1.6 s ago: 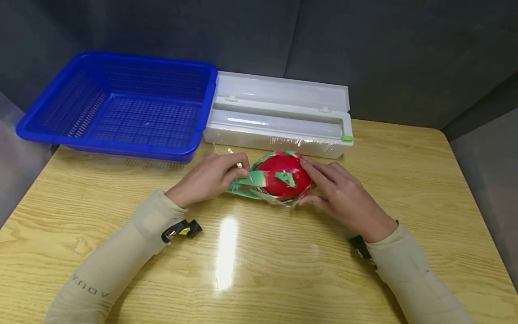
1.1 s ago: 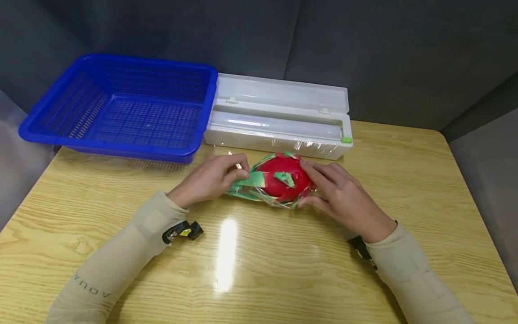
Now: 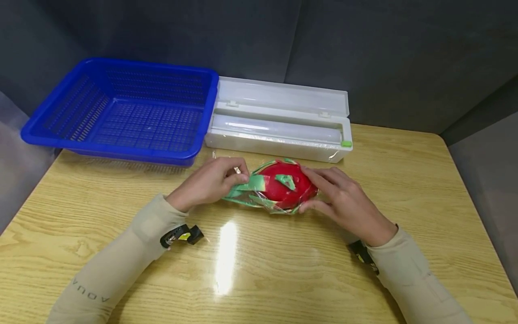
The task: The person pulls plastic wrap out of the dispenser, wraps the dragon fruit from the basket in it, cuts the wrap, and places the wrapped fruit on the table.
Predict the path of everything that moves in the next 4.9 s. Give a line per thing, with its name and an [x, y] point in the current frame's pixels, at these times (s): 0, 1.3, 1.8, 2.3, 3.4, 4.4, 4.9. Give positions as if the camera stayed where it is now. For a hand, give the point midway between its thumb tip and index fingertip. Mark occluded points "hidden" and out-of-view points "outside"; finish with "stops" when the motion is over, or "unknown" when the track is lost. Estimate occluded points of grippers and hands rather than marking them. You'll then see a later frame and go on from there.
red and green dragon fruit: [279, 185] [281, 189] [280, 191] [280, 194] [280, 198] [278, 201] [276, 201]
left hand: [256, 180] [256, 183] [256, 184] [257, 186] [255, 189] stops

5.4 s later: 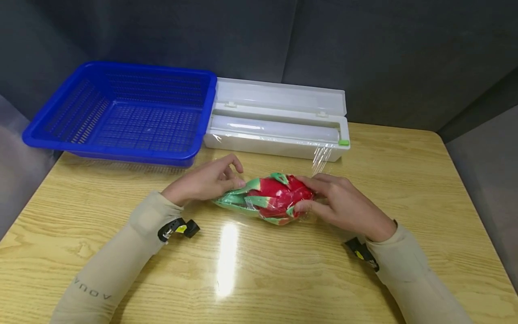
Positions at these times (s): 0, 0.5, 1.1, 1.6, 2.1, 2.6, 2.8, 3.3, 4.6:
red and green dragon fruit: [274, 198] [276, 196] [277, 195] [277, 195] [277, 194] [272, 191] [270, 189] [270, 187] [274, 182]
left hand: [252, 180] [251, 184] [254, 198] [260, 192] [261, 190] [260, 190] [259, 188] [258, 185] [261, 180]
right hand: [302, 191] [302, 190] [302, 190] [301, 190] [302, 188] [297, 201] [299, 201] [298, 194] [301, 188]

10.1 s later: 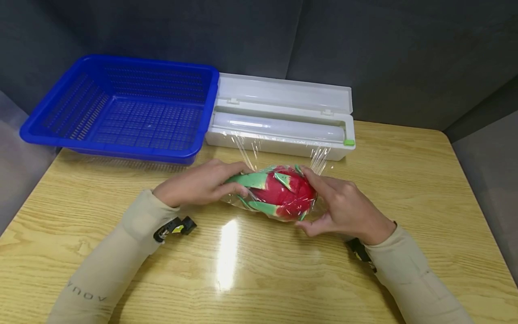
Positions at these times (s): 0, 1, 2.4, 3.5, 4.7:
red and green dragon fruit: [282, 193] [282, 196] [280, 199] [278, 202] [277, 207]

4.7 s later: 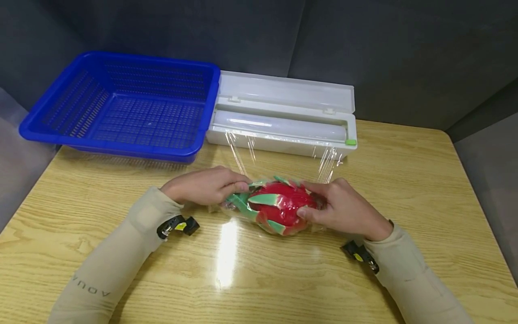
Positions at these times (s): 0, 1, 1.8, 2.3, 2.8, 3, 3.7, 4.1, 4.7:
left hand: [257, 194] [253, 196] [254, 198] [255, 195] [252, 179] [252, 174] [264, 196] stops
right hand: [303, 197] [303, 198] [301, 199] [302, 198] [304, 199] [308, 201] [302, 191] [314, 184] [328, 194]

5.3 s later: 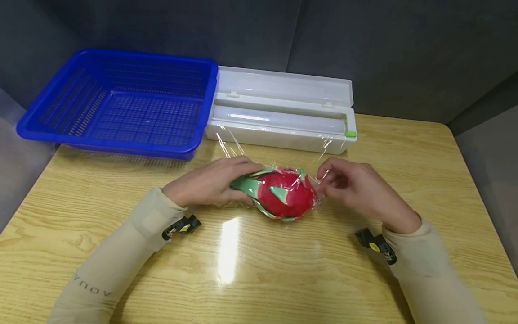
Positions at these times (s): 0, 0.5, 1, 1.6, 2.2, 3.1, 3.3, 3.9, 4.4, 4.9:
red and green dragon fruit: [280, 193] [280, 192] [280, 190] [279, 187] [279, 182] [280, 182] [281, 181] [280, 180] [278, 182] [276, 183]
left hand: [267, 186] [268, 186] [269, 185] [265, 180] [259, 180] [251, 180] [253, 178] [253, 172] stops
right hand: [325, 186] [321, 186] [304, 188] [300, 193] [302, 188] [305, 184] [305, 183] [305, 182] [300, 186] [297, 186]

